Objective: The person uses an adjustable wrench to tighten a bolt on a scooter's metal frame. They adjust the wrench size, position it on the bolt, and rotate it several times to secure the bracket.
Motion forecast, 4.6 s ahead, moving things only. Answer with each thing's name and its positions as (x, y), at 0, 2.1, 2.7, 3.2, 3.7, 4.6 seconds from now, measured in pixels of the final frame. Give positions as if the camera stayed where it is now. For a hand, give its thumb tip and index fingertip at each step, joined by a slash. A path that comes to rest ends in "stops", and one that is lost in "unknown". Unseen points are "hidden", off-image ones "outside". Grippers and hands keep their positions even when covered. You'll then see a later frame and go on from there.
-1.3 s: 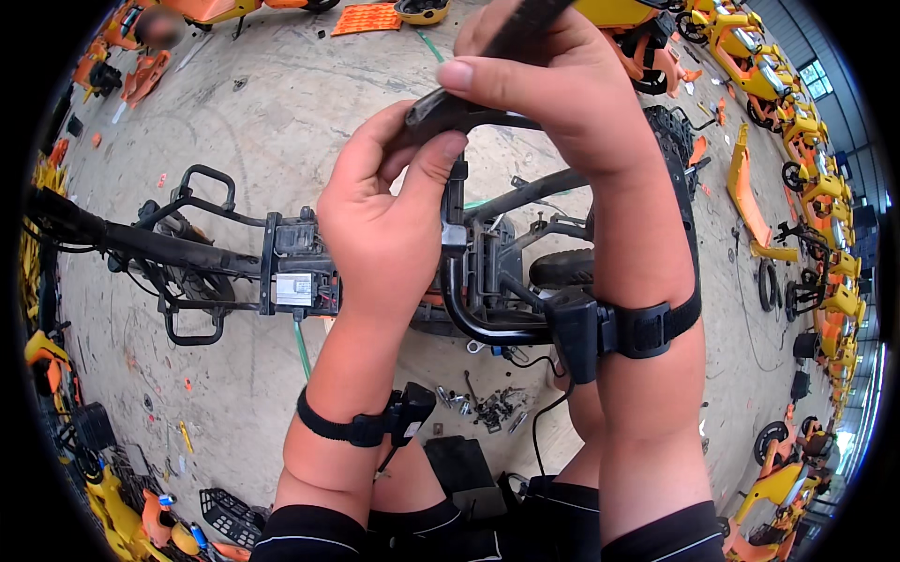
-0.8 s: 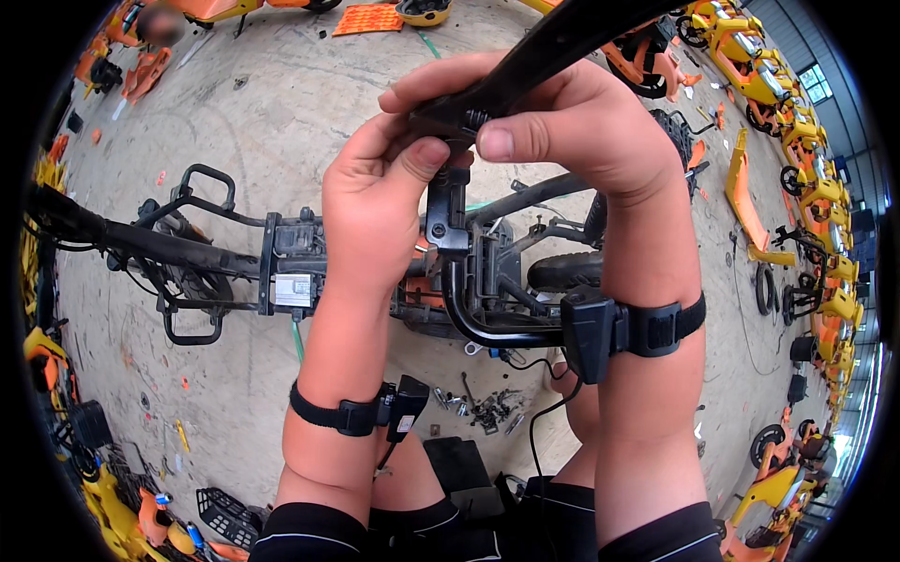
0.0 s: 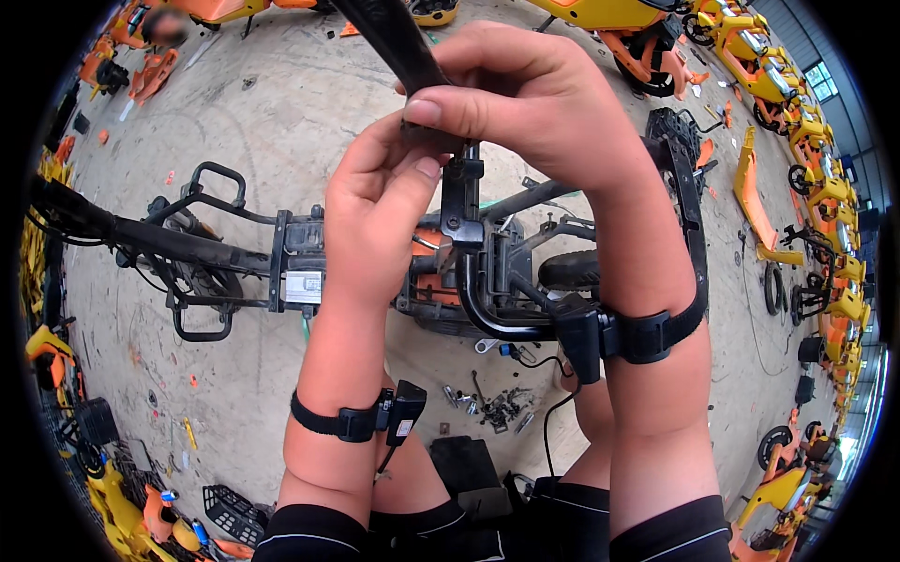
black adjustable wrench: (398, 49) (424, 56) (380, 53) (444, 64) (456, 62) (467, 66)
left hand: (419, 138)/(430, 106) (441, 129)/(446, 101) (398, 116)/(434, 92) (401, 105)/(441, 103) (441, 142)/(429, 109) (434, 132)/(437, 97)
right hand: (419, 114)/(411, 83) (439, 138)/(409, 83) (399, 89)/(399, 82) (424, 63)/(415, 44) (415, 76)/(422, 49) (448, 149)/(400, 92)

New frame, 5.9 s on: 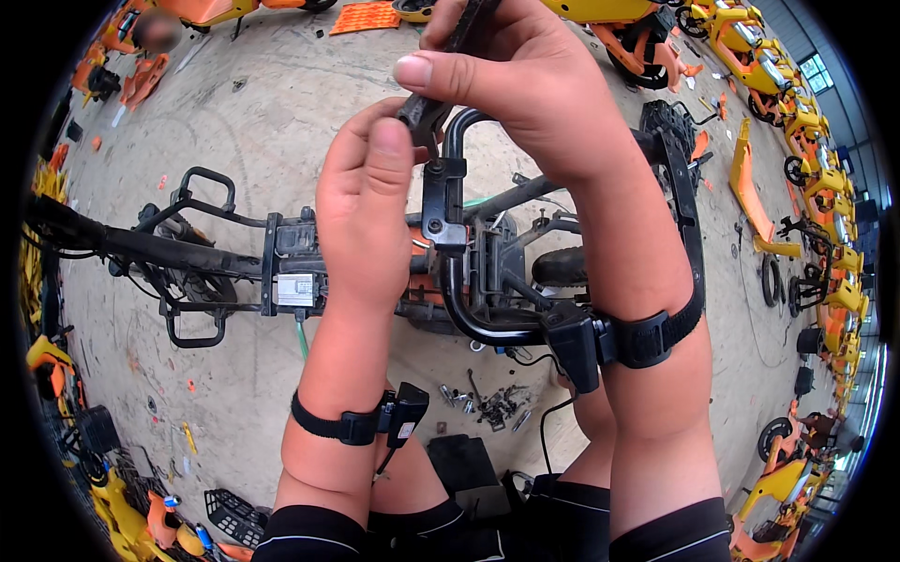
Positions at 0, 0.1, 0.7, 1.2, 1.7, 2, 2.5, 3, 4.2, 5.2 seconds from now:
black adjustable wrench: (450, 59) (454, 55) (457, 50) (423, 54) (427, 56) (432, 62) (436, 73) (446, 64) (344, 59) (442, 72)
left hand: (382, 122)/(417, 102) (401, 126)/(423, 106) (410, 120)/(432, 99) (450, 168)/(421, 99) (461, 156)/(395, 103) (454, 152)/(413, 109) (458, 155)/(421, 109) (447, 143)/(431, 105) (411, 134)/(421, 94) (429, 142)/(409, 107)
right hand: (403, 62)/(413, 35) (393, 67)/(414, 43) (433, 106)/(375, 57) (387, 68)/(389, 81) (425, 76)/(392, 34) (431, 64)/(401, 54) (404, 43)/(402, 10) (379, 57)/outside (361, 115)/(369, 75) (433, 55)/(418, 30)

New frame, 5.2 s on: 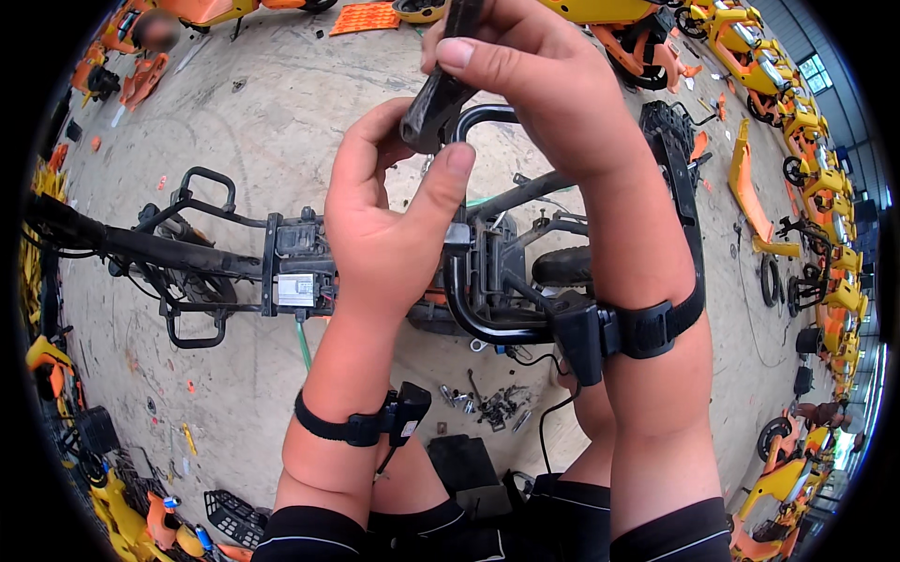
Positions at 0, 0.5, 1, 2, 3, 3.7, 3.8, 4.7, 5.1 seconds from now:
black adjustable wrench: (449, 73) (486, 67) (447, 59) (427, 76) (469, 63) (412, 66) (339, 68) (374, 70) (427, 70)
left hand: (435, 142)/(414, 107) (429, 132)/(429, 98) (420, 119)/(433, 97) (392, 111)/(422, 100) (440, 139)/(425, 109) (439, 136)/(433, 99) (439, 148)/(429, 101) (424, 127)/(424, 102) (431, 121)/(436, 97)
right hand: (441, 56)/(424, 31) (419, 83)/(406, 35) (422, 137)/(376, 75) (410, 65)/(392, 56) (423, 61)/(431, 45) (417, 172)/(404, 115) (398, 180)/(399, 119) (389, 58)/(356, 79) (422, 46)/(393, 49)

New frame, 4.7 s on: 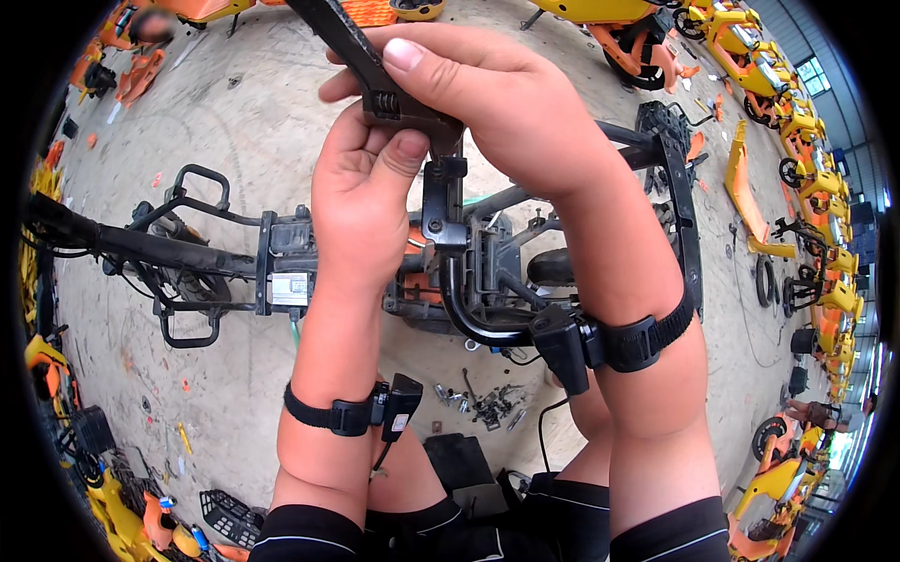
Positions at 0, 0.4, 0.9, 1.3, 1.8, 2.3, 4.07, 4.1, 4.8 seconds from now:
black adjustable wrench: (368, 67) (423, 67) (434, 82) (447, 80) (440, 76) (438, 74) (320, 54) (302, 51) (375, 43)
small dark hex key: hidden hidden hidden (455, 147) (443, 133) (438, 143) hidden hidden hidden
left hand: (419, 126)/(419, 100) (427, 120)/(431, 95) (416, 169)/(420, 112) (463, 173)/(423, 109) (462, 154)/(420, 108) (460, 161)/(432, 134) (417, 127)/(432, 99) (415, 132)/(430, 104) (392, 108)/(436, 103)
right hand: (384, 55)/(350, 76) (419, 44)/(388, 46) (416, 57)/(403, 53) (416, 46)/(418, 52) (406, 50)/(420, 55) (421, 34)/(424, 17) (419, 162)/(412, 107) (404, 167)/(404, 108) (376, 70)/(381, 65)

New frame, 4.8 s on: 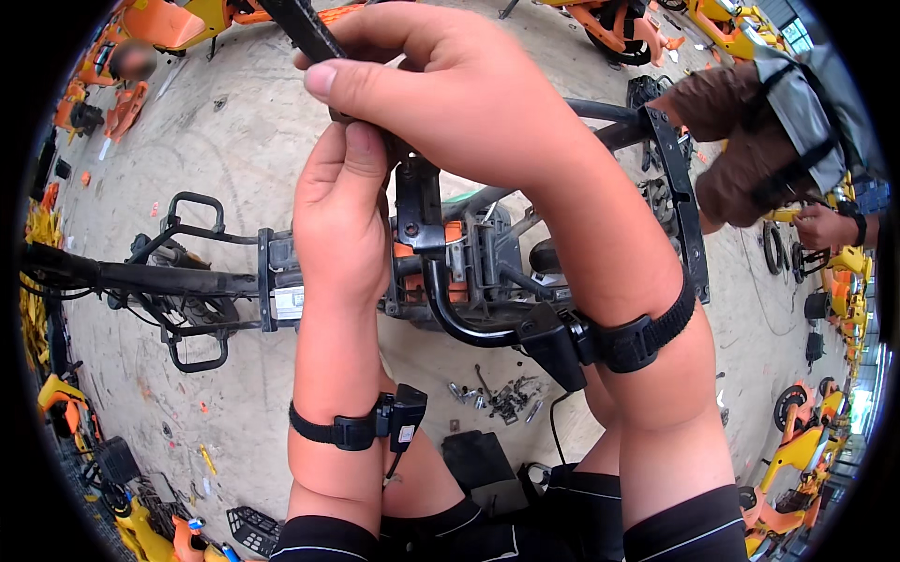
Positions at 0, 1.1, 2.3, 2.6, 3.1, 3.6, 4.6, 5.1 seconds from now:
black adjustable wrench: (323, 53) (374, 83) (297, 150) (322, 140) (293, 141) (302, 127) (402, 41) (418, 39)
small dark hex key: hidden (378, 172) hidden hidden hidden (257, 184) (316, 137) (359, 130)
left hand: (351, 116)/(399, 103) (326, 129)/(375, 108) (285, 161)/(298, 154) (304, 157)/(327, 170) (256, 185)/(286, 207) (241, 187)/(266, 197) (301, 144)/(313, 134) (352, 144)/(357, 116)
right hand: (322, 81)/(334, 74) (337, 62)/(378, 73) (339, 75)/(371, 84) (345, 35)/(357, 77) (312, 60)/(363, 98) outside (389, 65)/(435, 61) (413, 53)/(454, 60)

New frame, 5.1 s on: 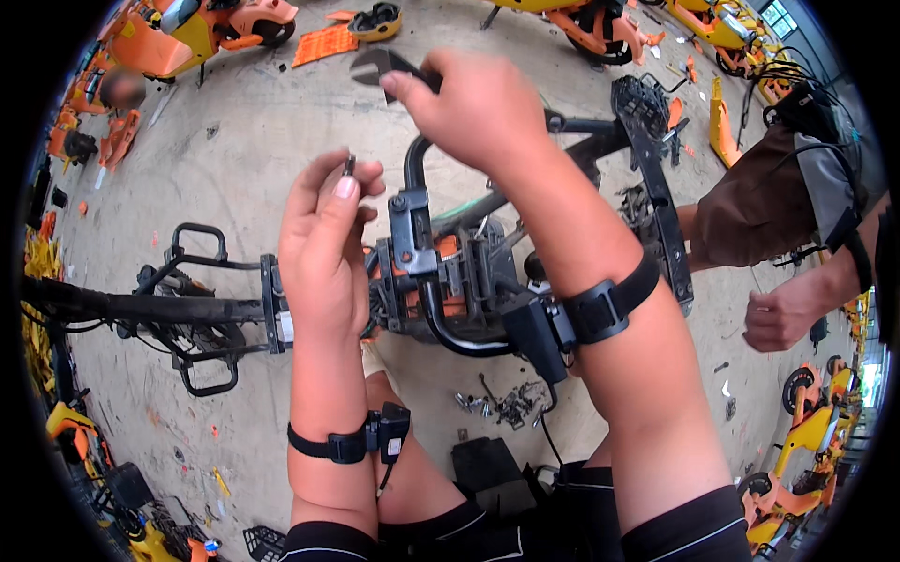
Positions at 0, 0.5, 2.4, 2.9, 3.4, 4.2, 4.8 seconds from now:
black adjustable wrench: (397, 73) (234, 247) hidden hidden (200, 335) (430, 62) (416, 91)
left hand: (343, 182)/(345, 154) (253, 224)/(304, 222) (228, 284)/(253, 279) (240, 267)/(267, 257) (183, 291)/(223, 257) (281, 180)/(335, 129) (377, 169)/(401, 146)
right hand: (392, 88)/(432, 90) (299, 236)/(328, 177) (663, 318)/(657, 314) (750, 312)/(737, 309) (668, 381)/(675, 345) (405, 35)/(439, 88) (411, 67)/(467, 96)

